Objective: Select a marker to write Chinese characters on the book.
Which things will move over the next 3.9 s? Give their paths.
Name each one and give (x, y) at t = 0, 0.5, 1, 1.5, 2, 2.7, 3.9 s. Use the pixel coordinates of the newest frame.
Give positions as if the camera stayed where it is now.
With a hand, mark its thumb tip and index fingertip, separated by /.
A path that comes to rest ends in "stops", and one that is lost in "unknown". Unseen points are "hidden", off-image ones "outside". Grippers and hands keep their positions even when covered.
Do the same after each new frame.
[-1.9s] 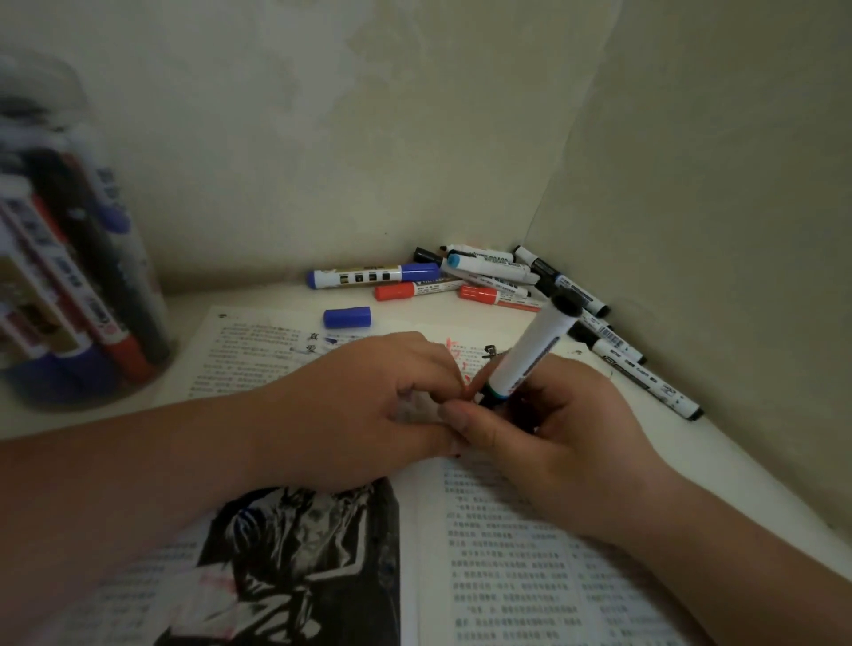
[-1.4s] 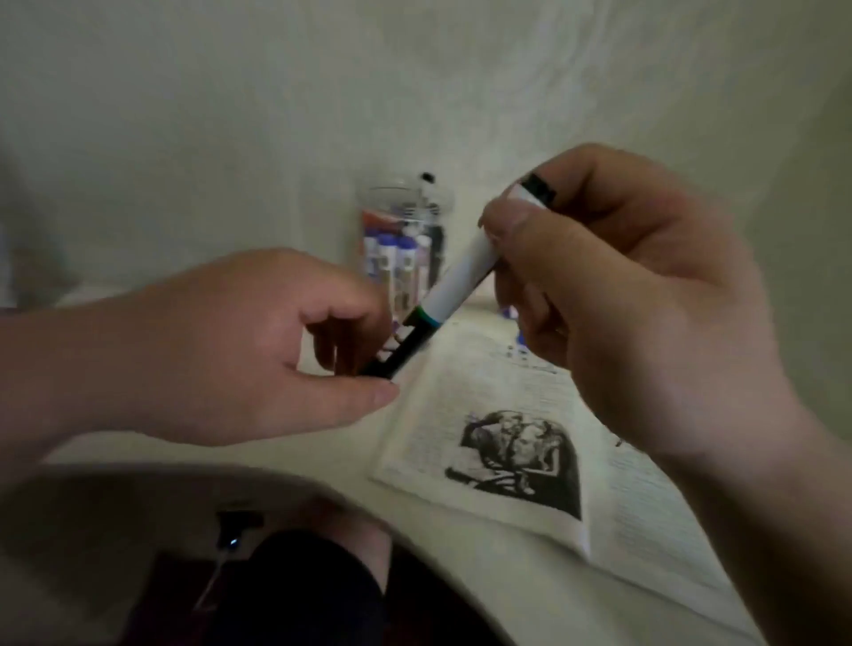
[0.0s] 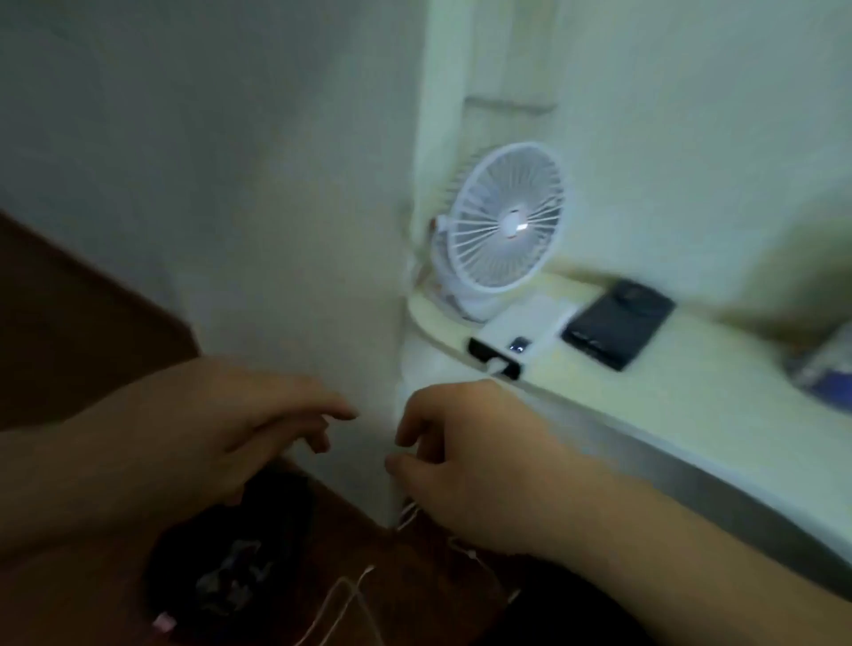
right hand: (381, 452)/(397, 438) outside outside outside outside outside outside

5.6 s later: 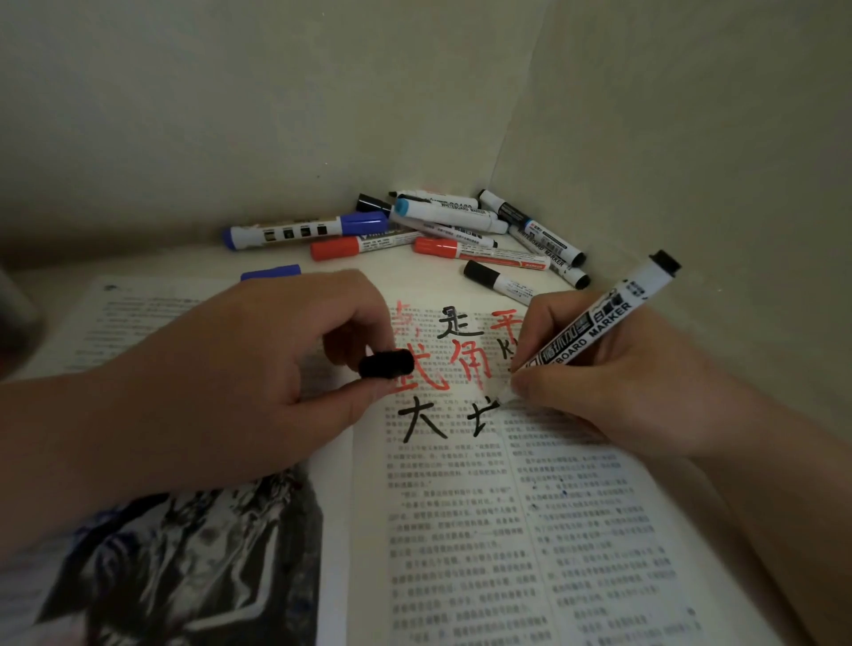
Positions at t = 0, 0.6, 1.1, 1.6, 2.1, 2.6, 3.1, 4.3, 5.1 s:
black whiteboard marker: (586, 328) (588, 335) (594, 334) (603, 305) (544, 339) (496, 317) (462, 255) (438, 312) hidden
left hand: (357, 525)/(357, 443) (392, 364)/(409, 326) (401, 362)/(410, 344) (402, 351)/(394, 316) (431, 373)/(455, 312) (429, 371)/(411, 384) (441, 353)/(419, 377) (431, 395)/(415, 411) (198, 169)/(197, 203)
right hand: (501, 386)/(524, 381) (505, 393)/(523, 388) (523, 401)/(539, 399) (521, 334)/(522, 310) (471, 360)/(487, 339) (435, 329)/(430, 347) (421, 306)/(407, 293) (415, 226)/(408, 245) unknown

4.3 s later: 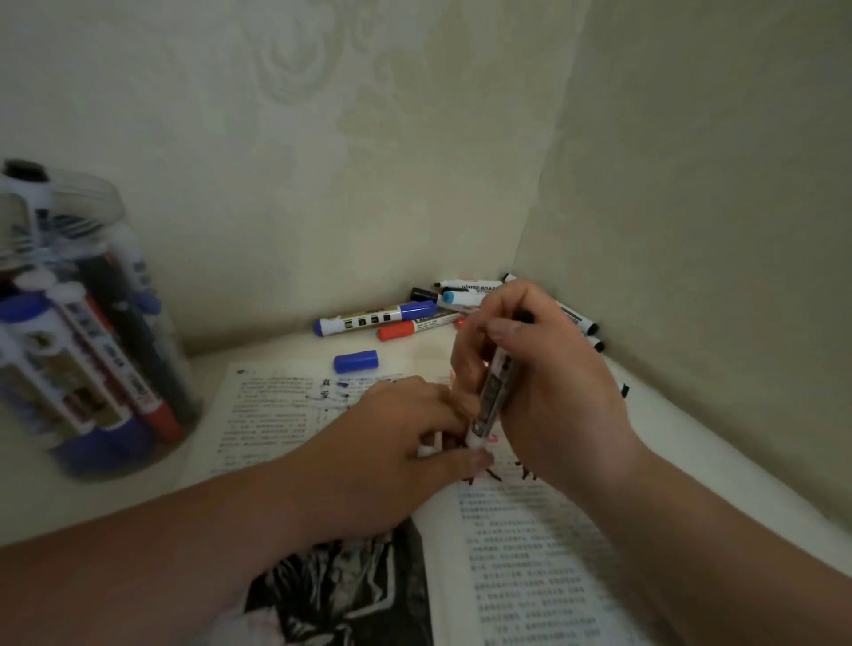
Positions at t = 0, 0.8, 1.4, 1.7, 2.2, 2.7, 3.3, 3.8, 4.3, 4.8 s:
black whiteboard marker: (494, 384) outside (56, 185) (50, 220) (50, 220) hidden hidden hidden hidden hidden
black whiteboard marker: (622, 390) hidden hidden hidden (553, 361) (549, 353) (491, 360) (540, 345) (610, 316) (651, 386)
blue marker cap: (355, 361) (355, 361) (355, 361) (355, 361) (356, 354) (374, 354) (393, 380) (407, 413) (423, 448) (409, 428)
left hand: (493, 445)/(479, 458) (319, 290)/(329, 317) (333, 305)/(330, 343) (339, 299)/(344, 333) (353, 338)/(370, 318) (397, 350)/(412, 328) (455, 364)/(438, 382) (475, 384)/(462, 407) (493, 446)/(475, 462) (480, 435)/(464, 440)
right hand: (482, 332)/(480, 345) outside (57, 122)/(29, 109) (146, 129)/(44, 77) (578, 351)/(564, 350) (555, 360)/(536, 346) (518, 382)/(507, 350) (486, 338)/(486, 378) (566, 324)/(546, 327) (593, 421)/(589, 415)

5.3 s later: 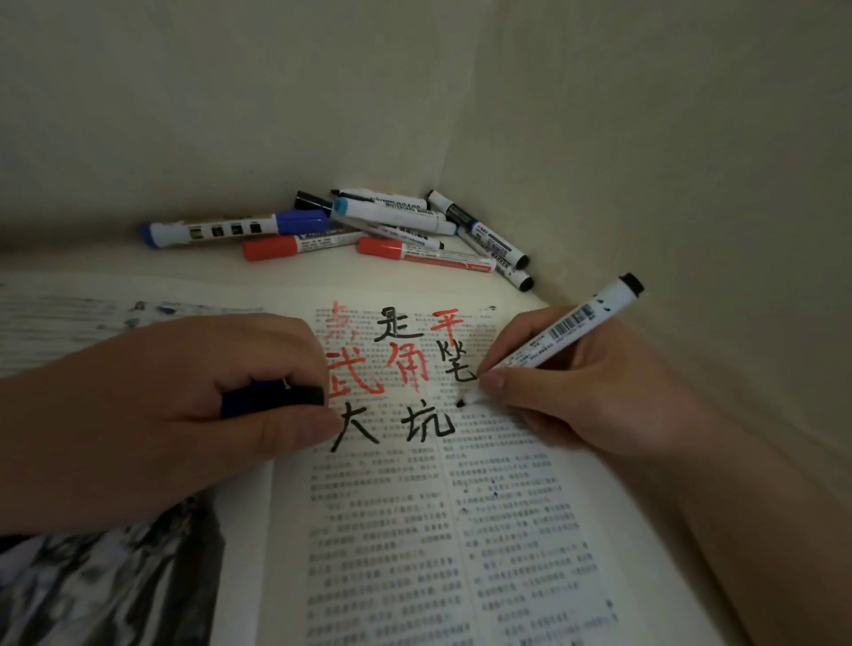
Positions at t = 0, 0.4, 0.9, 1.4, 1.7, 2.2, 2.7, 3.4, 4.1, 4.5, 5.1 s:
black whiteboard marker: (552, 340) (558, 332) (563, 326) (558, 339) (555, 353) (566, 342) (573, 339) (565, 334) (477, 367) (421, 368) (400, 352)
blue marker cap: (239, 383) (242, 385) (245, 388) (239, 406) (246, 401) (251, 398) (246, 394) (252, 402) (254, 416) (269, 424) (253, 416)
right hand: (474, 381)/(488, 384) (484, 365)/(498, 375) (482, 366)/(503, 372) (476, 392)/(500, 391) (490, 412)/(502, 413) (496, 394)/(511, 396) (499, 386)/(517, 389) (501, 390)/(526, 393) (366, 438)/(392, 413) (324, 423)/(332, 424) (305, 389)/(329, 361)

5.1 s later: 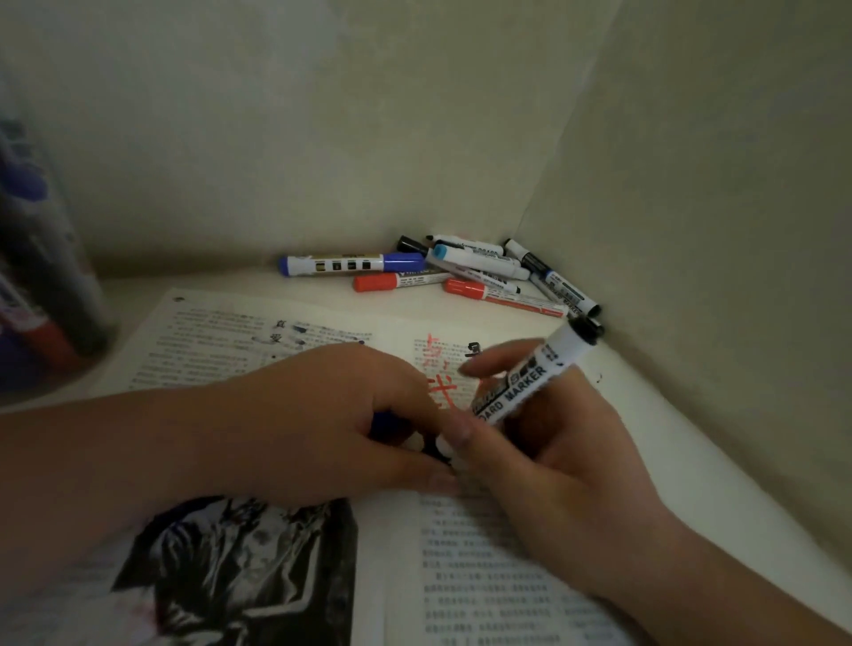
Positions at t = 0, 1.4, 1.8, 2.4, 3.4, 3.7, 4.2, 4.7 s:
red whiteboard marker: (506, 297) (506, 297) (506, 297) (506, 297) (535, 308) (544, 345) (737, 320) (637, 377)

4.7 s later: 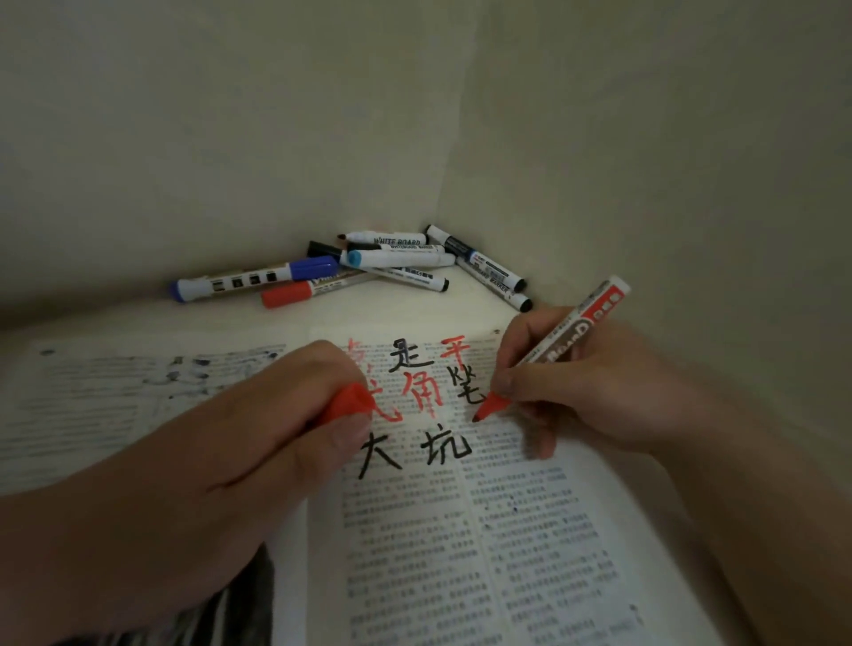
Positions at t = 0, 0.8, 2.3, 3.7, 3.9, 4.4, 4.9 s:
red whiteboard marker: (552, 348) (557, 342) (554, 361) (566, 357) (568, 351) (570, 354) (591, 305)
left hand: (387, 415)/(387, 421) (368, 417)/(362, 433) (372, 428)/(354, 443) (384, 465)/(377, 443) (384, 460)/(381, 442) (369, 477)/(373, 434) (391, 491)/(390, 436)
right hand: (490, 389)/(496, 386) (490, 385)/(514, 383) (500, 401)/(512, 402) (512, 399)/(525, 400) (510, 389)/(524, 392) (525, 401)/(540, 397) (496, 326)/(510, 312)

